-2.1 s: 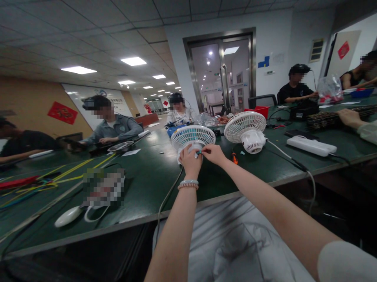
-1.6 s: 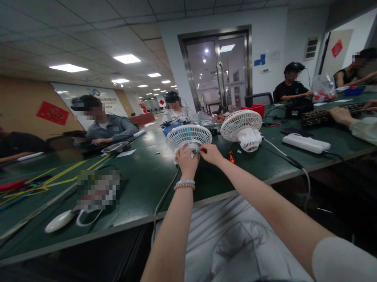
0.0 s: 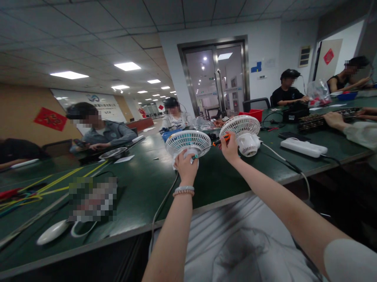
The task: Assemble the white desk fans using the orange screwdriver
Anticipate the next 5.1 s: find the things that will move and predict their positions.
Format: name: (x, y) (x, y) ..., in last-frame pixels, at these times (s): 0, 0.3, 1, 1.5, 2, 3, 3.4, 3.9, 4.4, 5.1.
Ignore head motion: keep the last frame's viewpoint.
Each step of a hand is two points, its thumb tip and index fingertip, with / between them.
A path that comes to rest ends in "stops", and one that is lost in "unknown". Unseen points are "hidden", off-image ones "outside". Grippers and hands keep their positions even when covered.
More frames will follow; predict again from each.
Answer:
right hand: (223, 138)/(225, 134) (225, 138)/(227, 134) (221, 141)/(222, 136) (221, 141)/(222, 136) (220, 141)/(223, 138) (221, 140)/(224, 142) (223, 141)/(222, 140) stops

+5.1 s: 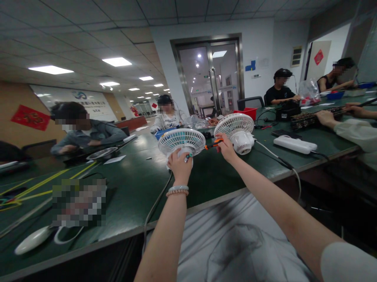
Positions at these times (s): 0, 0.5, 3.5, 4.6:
right hand: (219, 143)/(216, 137) (222, 139)/(218, 140) (220, 136)/(216, 142) (220, 136)/(216, 141)

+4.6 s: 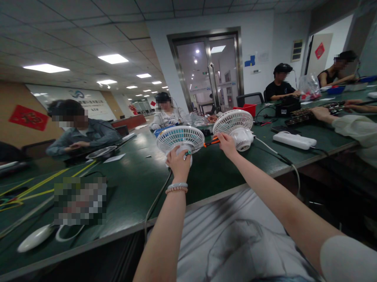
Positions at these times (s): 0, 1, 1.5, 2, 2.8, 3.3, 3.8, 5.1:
orange screwdriver: (212, 142) (212, 141) (212, 141) (211, 141) (212, 141) (212, 141) (204, 164) (202, 173)
right hand: (219, 133)/(214, 138) (219, 134)/(215, 136) (220, 134)/(215, 137) (218, 133)/(216, 139) (218, 135)/(216, 138) (212, 137)/(212, 141) (195, 167)/(189, 160) (193, 172)/(189, 167)

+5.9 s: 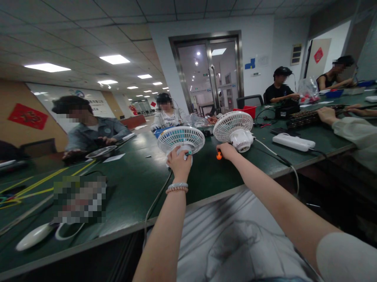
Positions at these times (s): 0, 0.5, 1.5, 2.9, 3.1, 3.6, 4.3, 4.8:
white desk fan with teal blades: (181, 143) (181, 144) (181, 144) (180, 146) (181, 146) (181, 146) (184, 147) (189, 148)
orange screwdriver: (219, 154) (223, 162) (227, 162) (226, 159) stops
teal fan knob: (187, 154) (187, 154) (187, 154) (187, 154) (188, 155) (186, 155) (195, 159) hidden
left hand: (190, 156)/(188, 153) (189, 155)/(188, 153) (189, 156)/(188, 153) (169, 161)/(163, 159) (168, 161)/(169, 162) (170, 158)/(170, 160) (172, 155)/(157, 151) (189, 154)/(171, 142)
right hand: (221, 151)/(218, 152) (220, 152)/(219, 155) (220, 156)/(220, 155) (191, 141)/(194, 149) (194, 146)/(193, 154) (189, 152)/(190, 150) (194, 162)/(189, 158) (196, 165)/(193, 157)

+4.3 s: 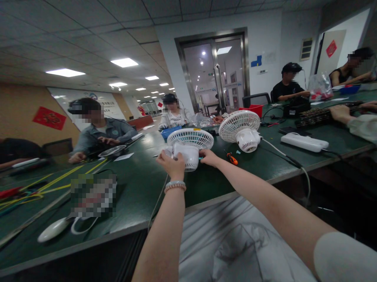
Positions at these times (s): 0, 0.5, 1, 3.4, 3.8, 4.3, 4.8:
orange screwdriver: (232, 159) (232, 159) (232, 159) (232, 159) (232, 159) (225, 157) (219, 156)
left hand: (178, 154)/(163, 150) (195, 153)/(177, 141) (193, 152)/(173, 143) unknown
right hand: (199, 162)/(195, 157) (201, 164)/(198, 156) (201, 162)/(196, 153) (203, 162)/(197, 154) (201, 162)/(198, 154) (218, 165)/(219, 152) (213, 169)/(216, 165)

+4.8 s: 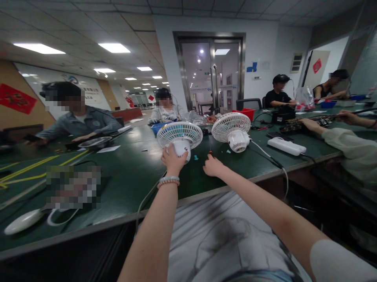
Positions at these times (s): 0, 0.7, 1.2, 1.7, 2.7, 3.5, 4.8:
left hand: (186, 152)/(171, 143) (186, 152)/(171, 144) (186, 152)/(172, 144) (185, 152)/(171, 143) (186, 152)/(173, 142) (187, 151)/(182, 141) (227, 150)/(228, 149)
right hand: (203, 167)/(206, 163) (200, 167)/(202, 161) (211, 153)/(212, 139) (210, 162)/(211, 158) (213, 158)/(213, 149) (229, 147)/(228, 138) (231, 144)/(237, 130)

